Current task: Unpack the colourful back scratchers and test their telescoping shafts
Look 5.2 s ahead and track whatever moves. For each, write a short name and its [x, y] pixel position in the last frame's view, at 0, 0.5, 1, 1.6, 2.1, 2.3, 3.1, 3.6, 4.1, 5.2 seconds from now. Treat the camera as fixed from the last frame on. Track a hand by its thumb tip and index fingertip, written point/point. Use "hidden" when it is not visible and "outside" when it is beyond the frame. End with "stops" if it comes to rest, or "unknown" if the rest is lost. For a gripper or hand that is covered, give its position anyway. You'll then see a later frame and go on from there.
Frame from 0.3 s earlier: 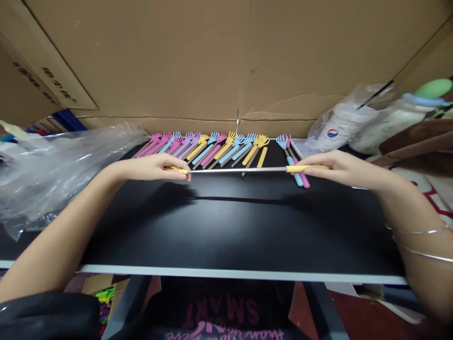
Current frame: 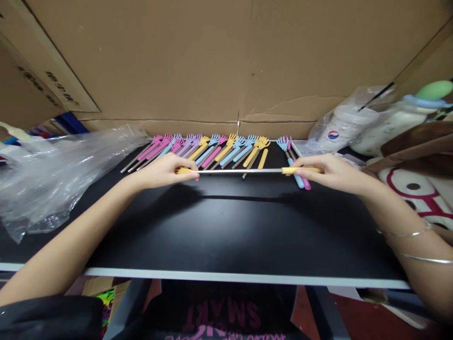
yellow telescoping back scratcher: [243, 171] [242, 188] [243, 170] [243, 187] [244, 166] [241, 175] [240, 166] [240, 185] [244, 179] [241, 184]
left hand: [201, 178]/[194, 182] [216, 193]/[212, 193] [197, 176]/[187, 179] [219, 192]/[212, 191] [188, 169]/[180, 171] [204, 179]/[194, 183] [195, 169]/[188, 171] [217, 186]/[211, 185] [211, 184]/[206, 183] [220, 186]/[218, 182]
right hand: [291, 175]/[286, 178] [274, 191]/[267, 193] [298, 174]/[300, 182] [275, 189]/[272, 193] [311, 169]/[307, 176] [286, 177]/[283, 184] [292, 173]/[288, 176] [268, 187]/[268, 189] [285, 182]/[281, 185] [268, 186]/[269, 188]

